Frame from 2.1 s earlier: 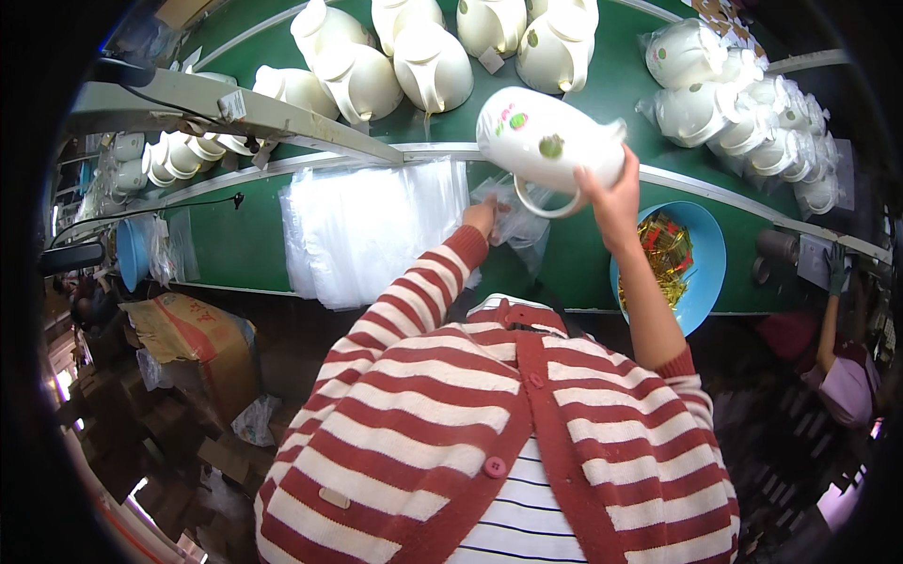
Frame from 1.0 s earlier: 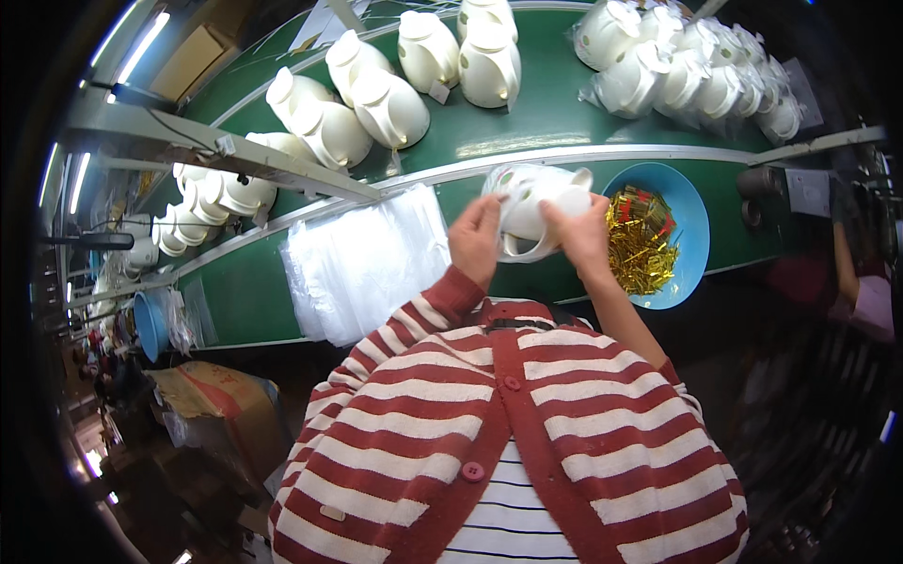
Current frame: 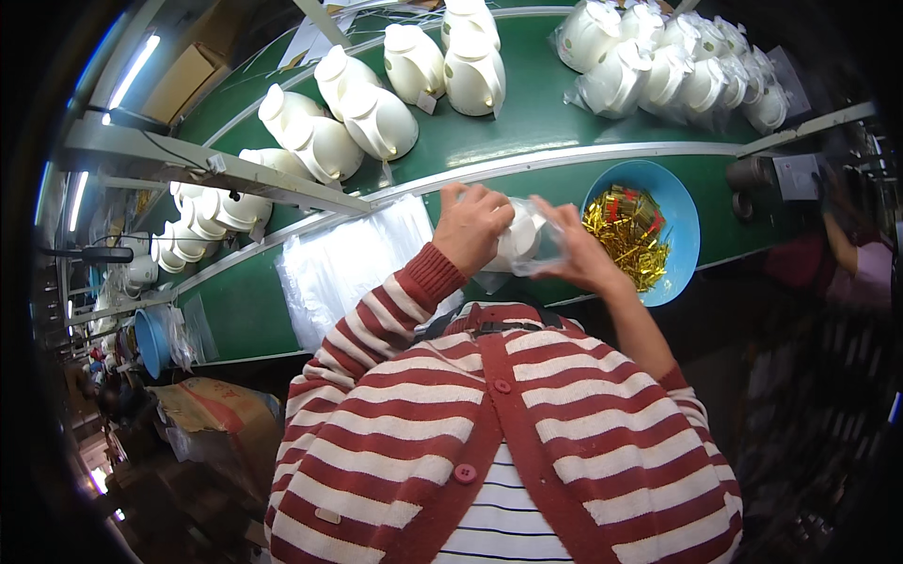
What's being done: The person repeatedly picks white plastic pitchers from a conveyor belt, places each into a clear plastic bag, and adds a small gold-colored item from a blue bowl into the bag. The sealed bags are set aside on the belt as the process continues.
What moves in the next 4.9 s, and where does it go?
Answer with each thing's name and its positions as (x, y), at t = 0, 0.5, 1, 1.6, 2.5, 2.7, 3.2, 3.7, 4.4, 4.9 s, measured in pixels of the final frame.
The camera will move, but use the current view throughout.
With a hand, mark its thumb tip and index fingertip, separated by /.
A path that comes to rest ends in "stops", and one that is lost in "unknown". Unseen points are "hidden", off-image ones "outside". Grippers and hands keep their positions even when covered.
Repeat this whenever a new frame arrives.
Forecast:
white plastic pitcher: (511, 237) (510, 246) (539, 265) (515, 235) (497, 234) (495, 233) stops
clear plastic bag: (516, 237) (511, 241) (531, 264) (509, 239) (491, 235) stops
gold twist tie: hidden hidden hidden hidden hidden (613, 229) (483, 227) (478, 245) (497, 237) (496, 240)
left hand: (494, 233)/(501, 222) (522, 259)/(514, 208) (509, 283)/(524, 285) (504, 216)/(503, 218) (483, 252)/(483, 241) (484, 252)/(483, 242) (478, 242)/(486, 234) (479, 230)/(475, 238) (492, 251)/(488, 237) (494, 248)/(490, 239)
right hand: (541, 271)/(538, 207) (524, 234)/(523, 229) (480, 215)/(477, 218) (528, 270)/(537, 284) (621, 243)/(628, 238) (614, 232)/(613, 225) (490, 239)/(490, 238) (493, 255)/(486, 242) (500, 227)/(505, 230) (502, 231)/(510, 242)

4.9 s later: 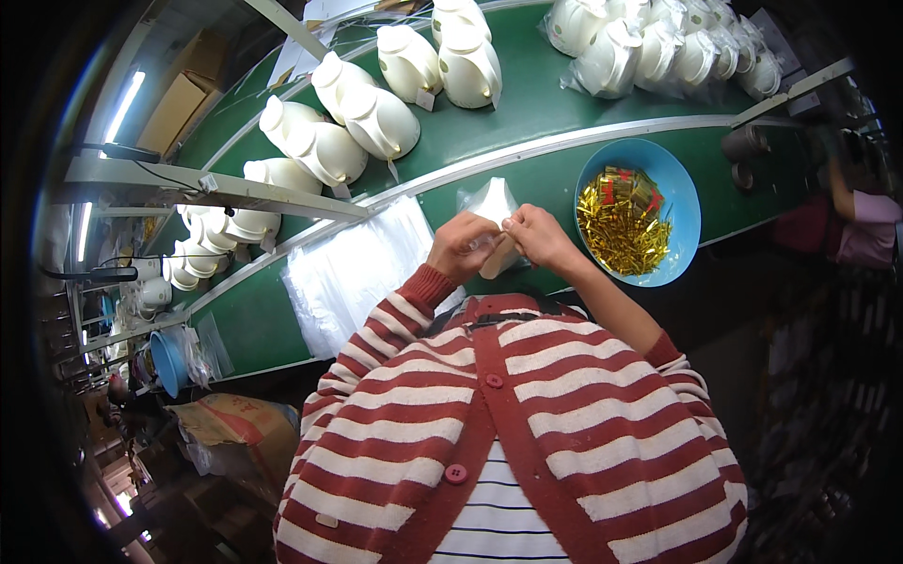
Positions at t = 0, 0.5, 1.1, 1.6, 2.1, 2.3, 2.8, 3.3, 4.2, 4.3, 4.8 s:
white plastic pitcher: (492, 226) (494, 228) (561, 55) (541, 38) stops
white plastic pitcher: (470, 70) (470, 70) (470, 70) (470, 70) (470, 70) (470, 70) (473, 84) (450, 234) (424, 226) (445, 207) (468, 249)
clear plastic bag: (490, 227) (491, 228) (565, 58) (540, 39) stops
clear plastic bag: hidden hidden hidden hidden hidden hidden (418, 250) (404, 243) (392, 234) (420, 227) (465, 240)
clear plastic bag: hidden hidden hidden hidden (440, 237) (461, 234) (449, 203) stops
left hand: (498, 239)/(494, 230) (504, 246)/(500, 226) (418, 264)/(408, 267) (412, 257)/(416, 257) (384, 267)/(383, 273) (386, 263)/(380, 252) (416, 215)/(431, 227) (402, 219)/(414, 221) (403, 258)/(406, 258) (445, 258)/(451, 259) (443, 226)/(439, 207)
right hand: (506, 222)/(515, 232) (484, 196)/(502, 186) (550, 23)/(551, 16) (497, 102)/(501, 99) (490, 259)/(490, 248) (500, 207)/(505, 194) (482, 92)/(515, 60) (486, 237)/(499, 216) (449, 231)/(460, 214) (474, 197)/(486, 207) (526, 246)/(525, 227)

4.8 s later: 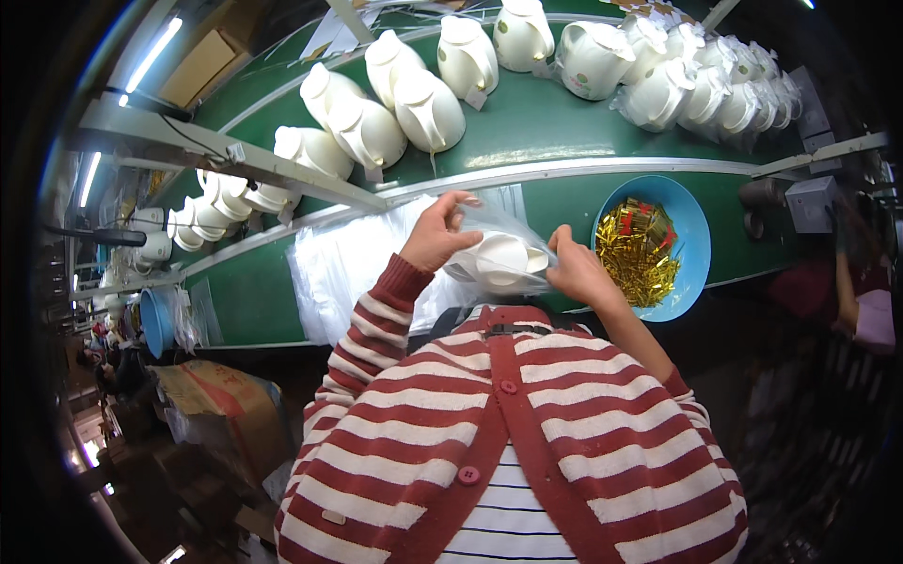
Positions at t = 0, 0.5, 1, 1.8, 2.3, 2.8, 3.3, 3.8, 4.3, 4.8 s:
white plastic pitcher: (499, 258) (515, 261) (518, 268) (577, 284) (544, 239) (520, 237) (488, 250) (488, 250) (488, 250) (482, 242)
clear plastic bag: (498, 248) (519, 259) (507, 262) (563, 281) (531, 241) (510, 239) (490, 255) (486, 243) stops
gold twist tie: hidden hidden hidden hidden hidden (640, 253) (485, 239) (474, 263) (491, 256) hidden
left hand: (479, 231)/(478, 210) (423, 252)/(436, 227) (483, 274)/(478, 215) (525, 281)/(532, 276) (517, 237)/(505, 239) (497, 254)/(496, 241) (485, 253)/(491, 250) (477, 243)/(476, 245) (489, 261)/(487, 255) (486, 257)/(484, 249)
right hand: (554, 264)/(556, 245) (643, 266)/(634, 250) (528, 260)/(529, 255) (464, 244)/(465, 248) (550, 281)/(559, 290) (637, 255)/(638, 253) (488, 234)/(492, 234) (491, 269)/(482, 256) (494, 245)/(497, 253) (510, 227)/(501, 214)

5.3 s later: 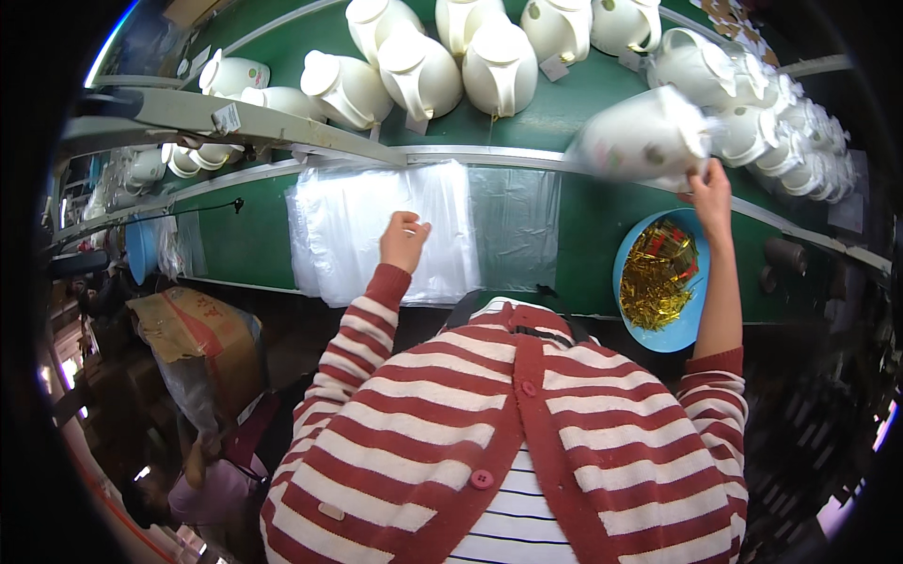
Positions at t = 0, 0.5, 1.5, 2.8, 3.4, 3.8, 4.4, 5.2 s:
white plastic pitcher: (643, 137) (687, 103) stops
white plastic pitcher: (625, 21) (625, 21) (628, 9) (520, 279) (555, 217) (568, 221) (574, 276) (593, 292)
clear plastic bag: (638, 140) (685, 105) stops
clear plastic bag: (514, 228) (516, 213) (486, 232) (489, 246) (479, 186) (514, 195) (584, 286) (608, 308)
left hand: (430, 225)/(415, 219) (549, 239)/(536, 226) (472, 248)/(464, 255) (493, 219)/(494, 209) (516, 246)/(508, 228) (529, 240)/(519, 239) (536, 214)/(544, 200) (588, 252)/(593, 246)
right hand: (685, 171)/(689, 171) (678, 120)/(685, 133) (611, 38)/(626, 34) (539, 305)/(552, 259) (618, 232)/(593, 238) (620, 244)/(605, 244) (581, 293)/(613, 268) (586, 267)/(589, 248)

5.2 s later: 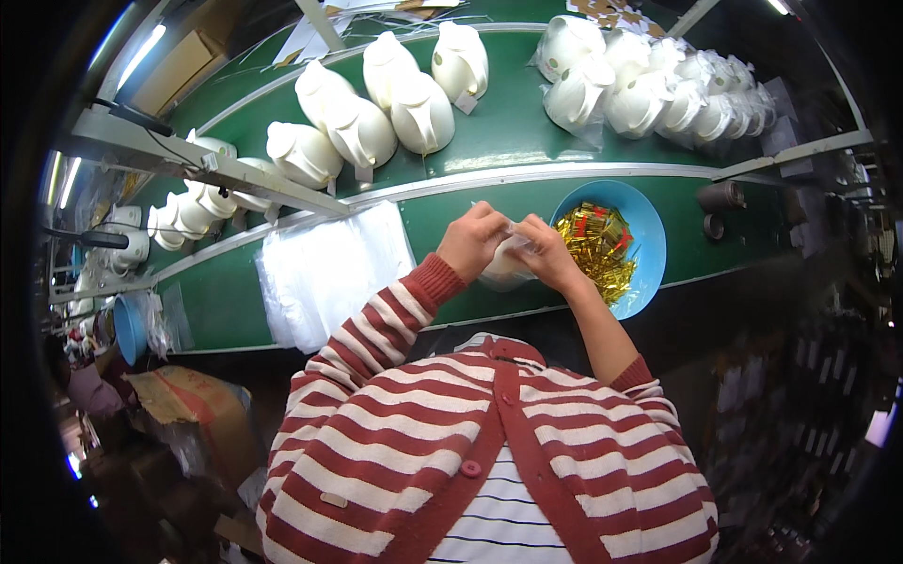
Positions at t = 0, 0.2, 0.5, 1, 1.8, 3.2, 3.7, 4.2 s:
white plastic pitcher: (508, 257) (500, 247) (506, 247) (509, 253) (544, 263) (455, 245) (544, 251) (551, 248)
clear plastic bag: (506, 250) (497, 247) (499, 244) (509, 251) (537, 256) (455, 244) (523, 253) (534, 253)
left hand: (506, 235)/(508, 228) (500, 258)/(492, 228) (509, 261)/(492, 230) (522, 261)/(520, 257) (526, 293)/(520, 289) (469, 239)/(465, 232) (515, 245)/(512, 241) (518, 254)/(515, 247)
right hand: (512, 253)/(509, 234) (519, 250)/(516, 244) (520, 247)/(514, 240) (519, 200)/(512, 189) (498, 277)/(487, 286) (497, 244)/(495, 224) (553, 270)/(550, 273) (589, 246)/(596, 249)

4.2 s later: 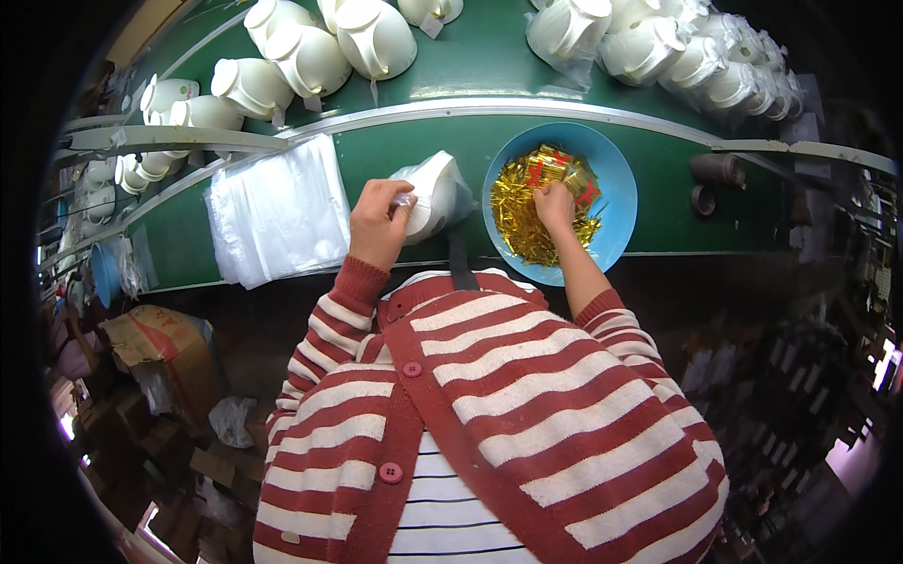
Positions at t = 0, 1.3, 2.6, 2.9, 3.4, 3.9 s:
white plastic pitcher: (430, 196) (412, 203) (402, 206) stops
clear plastic bag: (430, 197) (411, 208) (399, 210) (399, 206) (397, 207) (402, 197)
gold twist tie: hidden (553, 169) (397, 194) (391, 207) (402, 196) (394, 209)
left hand: (411, 199)/(408, 190) (394, 203)/(385, 197) (391, 200)/(389, 195) (386, 191)/(388, 194) (396, 207)/(391, 198) (393, 196)/(388, 197)
right hand: (537, 190)/(545, 194) (561, 168)/(563, 168) (408, 190)/(408, 186) (406, 212)/(400, 201) (404, 184)/(411, 189) (396, 216)/(401, 208)

